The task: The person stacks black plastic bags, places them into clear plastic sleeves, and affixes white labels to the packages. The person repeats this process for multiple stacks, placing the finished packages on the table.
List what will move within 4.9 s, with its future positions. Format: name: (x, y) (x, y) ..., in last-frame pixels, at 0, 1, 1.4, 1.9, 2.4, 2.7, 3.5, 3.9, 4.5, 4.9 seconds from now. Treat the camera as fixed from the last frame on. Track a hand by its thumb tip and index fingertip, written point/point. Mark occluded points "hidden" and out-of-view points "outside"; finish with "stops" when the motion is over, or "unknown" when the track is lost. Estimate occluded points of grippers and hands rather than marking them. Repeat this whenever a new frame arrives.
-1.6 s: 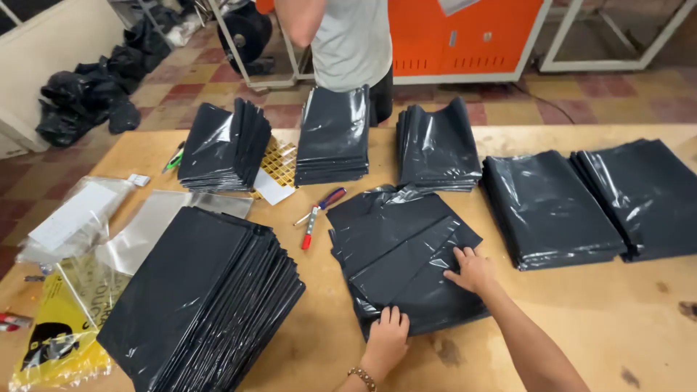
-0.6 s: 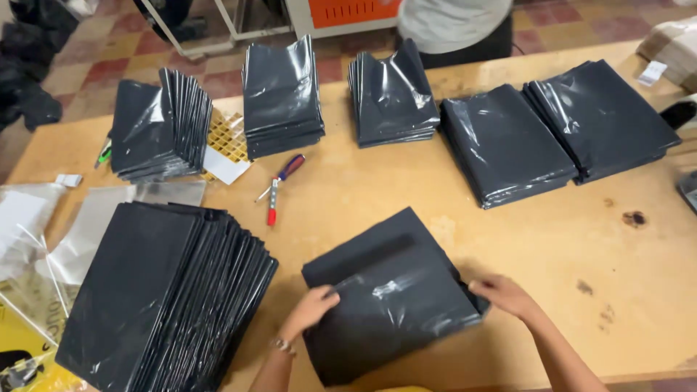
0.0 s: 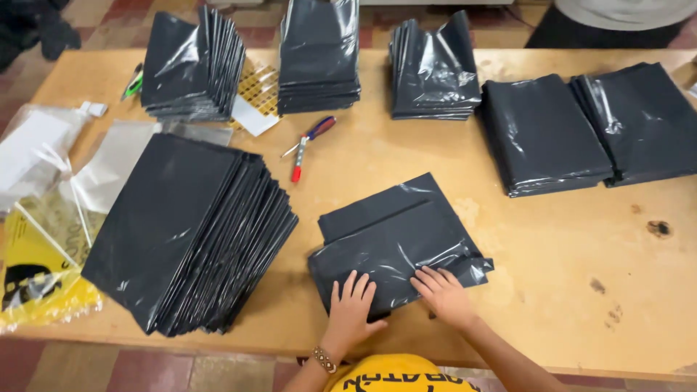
loose black plastic bags: (397, 248) (399, 286) (334, 282) (53, 384) outside (29, 276) (22, 287) stops
batch of folded black bags: (163, 226) (163, 226) (163, 226) (163, 226) (163, 226) (163, 226) (163, 226) (163, 226) (136, 230) (189, 254)
left hand: (385, 325)/(374, 284) (366, 323)/(362, 325) (362, 342)/(364, 309) (95, 386)/(77, 381) outside (37, 278)/outside (182, 215)/(179, 208) (163, 199)/(162, 211) (126, 338)/(142, 307) (219, 352)/(229, 331)
right hand: (428, 295)/(412, 279) (422, 301)/(407, 276) (385, 324)/(371, 300) (305, 328)/(290, 288) (301, 284)/(298, 266) (314, 301)/(317, 284) (303, 307)/(303, 300) (285, 298)/(285, 293) (192, 312)/(190, 329) (234, 234)/(256, 221)

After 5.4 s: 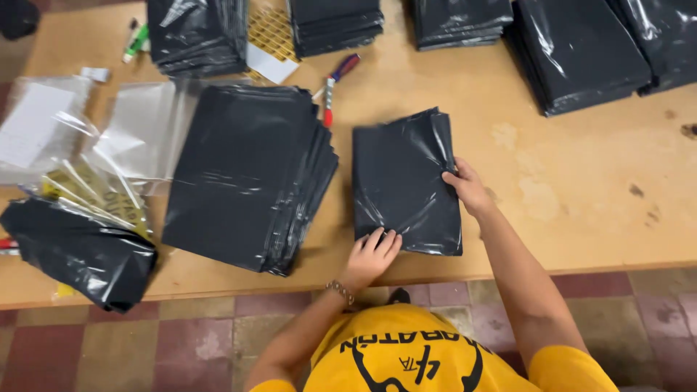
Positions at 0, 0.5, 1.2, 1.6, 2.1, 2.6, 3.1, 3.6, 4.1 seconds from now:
batch of folded black bags: (406, 183) (414, 186) (433, 196) (433, 196) hidden hidden hidden hidden hidden
batch of folded black bags: (234, 174) (234, 174) (244, 168) (326, 197) (416, 185) (421, 191) (418, 199) stops
left hand: (393, 246)/(400, 239) (410, 248)/(402, 219) (256, 256)/(256, 247) (420, 270)/(422, 257) (373, 249)/(375, 238) (375, 265)/(381, 255) (274, 263)/(261, 253) (279, 254)/(266, 253) (274, 256)/(260, 254)
right hand: (443, 171)/(443, 156) (412, 245)/(415, 211) (350, 226)/(339, 233) (363, 169)/(360, 144) (445, 176)/(446, 162) (440, 192)/(452, 164) (366, 221)/(368, 228) (301, 237)/(297, 253) (295, 228)/(291, 246)

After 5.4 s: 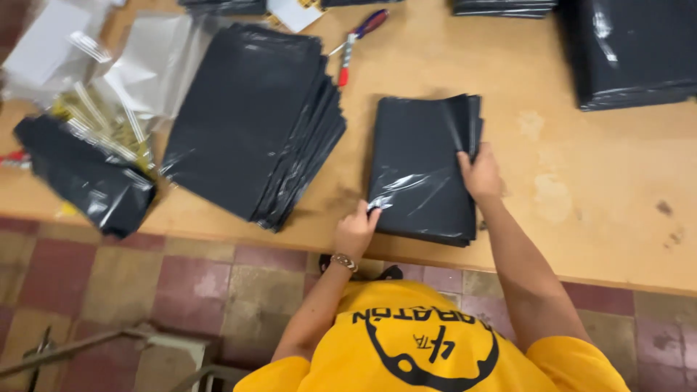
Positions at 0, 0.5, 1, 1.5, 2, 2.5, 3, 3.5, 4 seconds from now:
stack of folded black bags: (242, 120) (242, 120) (240, 117) (242, 118) (238, 120) (227, 118) (301, 156) (428, 154) (427, 156)
left hand: (379, 212)/(366, 200) (257, 216)/(240, 208) (232, 211)/(225, 204) (245, 215)/(238, 205) (239, 212)/(233, 193) (233, 205)/(230, 181) (305, 237)/(277, 196) (381, 183)/(374, 179) (372, 186)/(362, 182)
right hand: (461, 150)/(475, 148) (389, 162)/(395, 147) (247, 221)/(243, 203) (286, 146)/(274, 135) (297, 163)/(309, 152) (289, 154)/(290, 191) (336, 139)/(355, 116) (464, 138)/(471, 130) (469, 140)/(480, 138)

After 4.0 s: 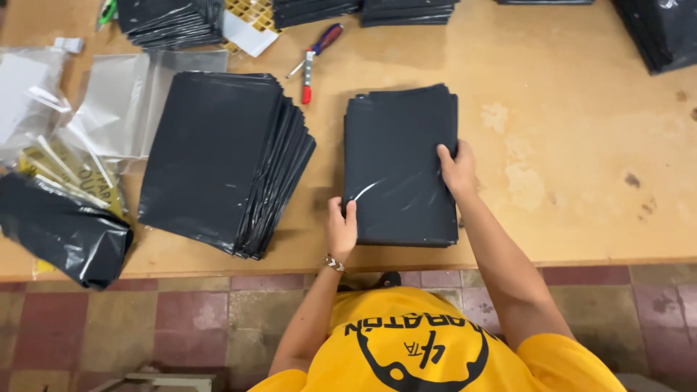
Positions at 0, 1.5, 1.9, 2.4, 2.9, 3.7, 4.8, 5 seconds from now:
clear plastic sleeve: (65, 152) (2, 98) (27, 32) outside (24, 31) (51, 125) (44, 128) (52, 137)
left hand: (352, 202)/(342, 199) (24, 111)/(29, 113) (48, 11)/(48, 20) (33, 24)/(26, 31) outside (94, 144)/(90, 108) (112, 130)/(121, 117) (130, 138)/(138, 136)
right hand: (440, 143)/(451, 139) (416, 193)/(432, 182) (261, 154)/(268, 132) (154, 124)/(155, 94) (127, 104)/(118, 70) (108, 129)/(108, 127) (113, 127)/(111, 124) (115, 131)/(115, 127)

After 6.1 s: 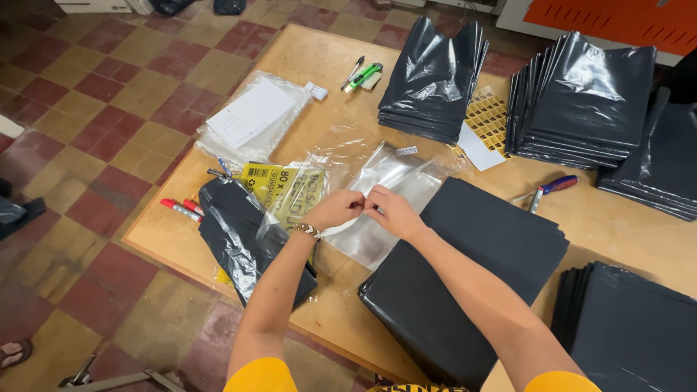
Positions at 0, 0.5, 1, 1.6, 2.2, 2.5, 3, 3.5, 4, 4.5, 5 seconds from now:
clear plastic sleeve: (332, 183) (329, 184) (412, 219) outside (625, 365) (630, 367) outside outside outside outside outside
left hand: (361, 212)/(363, 209) (341, 177)/(345, 174) (397, 256)/(408, 263) outside outside outside outside outside outside outside outside
right hand: (364, 212)/(368, 209) (368, 211)/(366, 193) (412, 200)/(421, 141) outside (677, 370)/(675, 364) (696, 381)/outside outside outside outside outside outside

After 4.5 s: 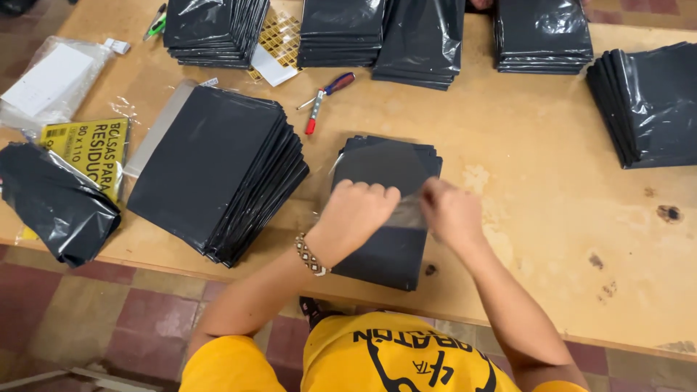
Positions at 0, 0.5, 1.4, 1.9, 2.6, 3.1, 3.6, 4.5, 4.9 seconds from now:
stack of folded black bags: (383, 212) (383, 212) (383, 212) (383, 212) (383, 210) (381, 206) stops
clear plastic sleeve: (397, 196) (405, 165) (398, 108) (400, 109) (397, 124) (399, 123) (400, 125) (401, 121) (401, 134)
left hand: (382, 200)/(381, 205) (339, 149)/(329, 152) (345, 136)/(348, 131) (347, 155)/(347, 148) (350, 169)/(351, 169) (354, 166)/(354, 167) (345, 171)/(347, 171) (358, 155)/(346, 161) (350, 160)/(341, 168)
right hand: (422, 201)/(427, 198) (478, 171)/(489, 174) (457, 148)/(458, 142) (437, 164)/(434, 166) (428, 191)/(429, 180) (431, 177)/(434, 170) (438, 180)/(441, 179) (429, 174)/(438, 176) (435, 174)/(444, 182)

